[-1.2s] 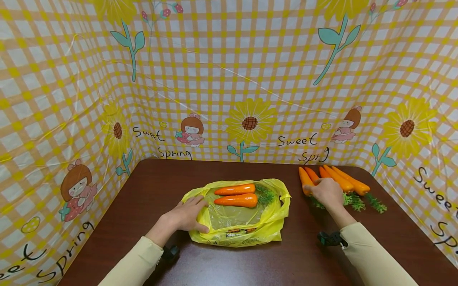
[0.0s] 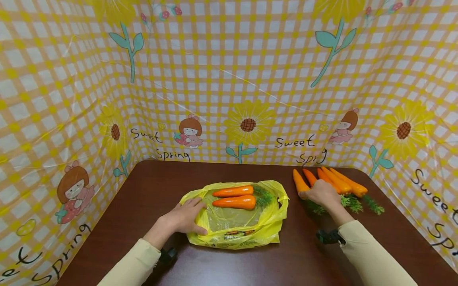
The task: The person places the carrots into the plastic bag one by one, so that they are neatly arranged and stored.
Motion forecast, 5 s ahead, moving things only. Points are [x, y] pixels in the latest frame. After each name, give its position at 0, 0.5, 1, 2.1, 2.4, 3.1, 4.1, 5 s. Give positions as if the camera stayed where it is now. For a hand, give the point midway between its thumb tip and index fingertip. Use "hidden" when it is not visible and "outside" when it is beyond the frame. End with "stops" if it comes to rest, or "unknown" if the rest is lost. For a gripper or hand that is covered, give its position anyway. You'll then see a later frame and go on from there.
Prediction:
light orange carrot: [301, 184] [299, 184] [299, 181] [292, 172] [288, 170] [275, 172] [252, 186] [237, 206]
right hand: [316, 196] [315, 194] [316, 191] [309, 176] [306, 175] [295, 177] [275, 187] [262, 203]

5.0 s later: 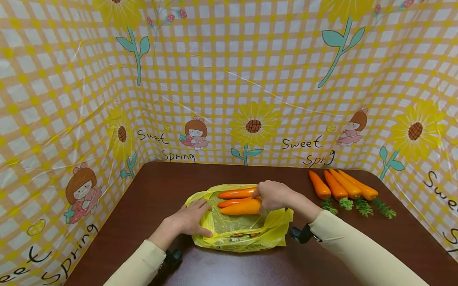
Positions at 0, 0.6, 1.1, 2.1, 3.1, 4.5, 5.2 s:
right hand: [268, 205] [269, 208] [267, 212] [267, 210] [274, 196] [315, 173] [322, 175]

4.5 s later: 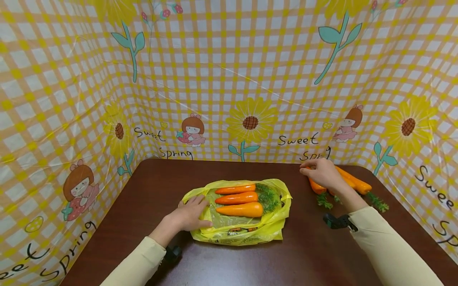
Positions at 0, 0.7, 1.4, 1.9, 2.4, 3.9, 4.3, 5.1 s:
dark orange carrot: [316, 185] [316, 185] [316, 185] [316, 185] [314, 179] [312, 178] [310, 174] [298, 167]
right hand: [310, 169] [318, 171] [324, 175] [324, 177] [326, 181] [326, 188] [323, 184] [313, 172]

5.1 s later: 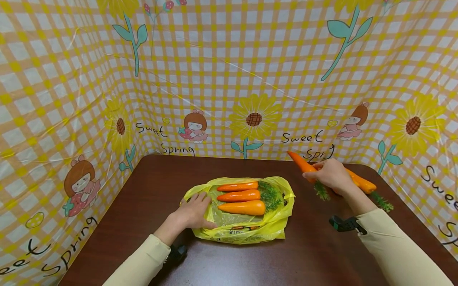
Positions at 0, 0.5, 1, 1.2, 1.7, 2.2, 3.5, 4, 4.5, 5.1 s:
dark orange carrot: [303, 166] [291, 166] [278, 171] [273, 174] [257, 187] [246, 199] [237, 218] [238, 219] stops
right hand: [317, 171] [307, 171] [297, 176] [292, 178] [279, 188] [268, 200] [261, 217] [262, 216] stops

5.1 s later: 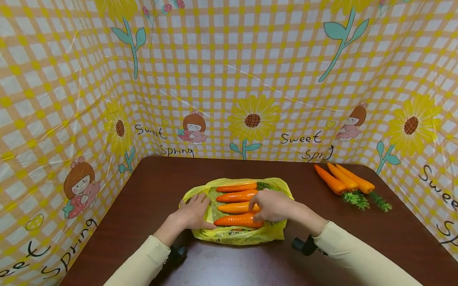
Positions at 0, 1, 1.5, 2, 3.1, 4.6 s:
yellow plastic bag: [238, 229] [238, 215] stops
right hand: [263, 215] [257, 232] [257, 235] [257, 240] [252, 238] [261, 184]

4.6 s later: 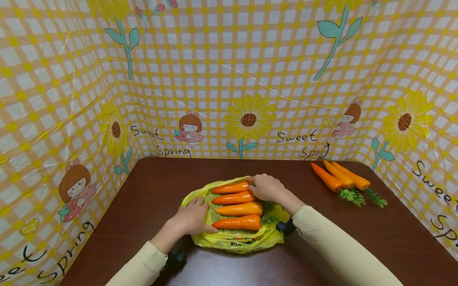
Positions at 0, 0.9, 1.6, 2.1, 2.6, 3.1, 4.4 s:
left hand: [226, 215] [227, 213] [220, 207] [220, 209] [222, 209] [223, 207] [222, 211]
right hand: [258, 183] [259, 186] [266, 180] [282, 172] [299, 167] [313, 164] [337, 169]

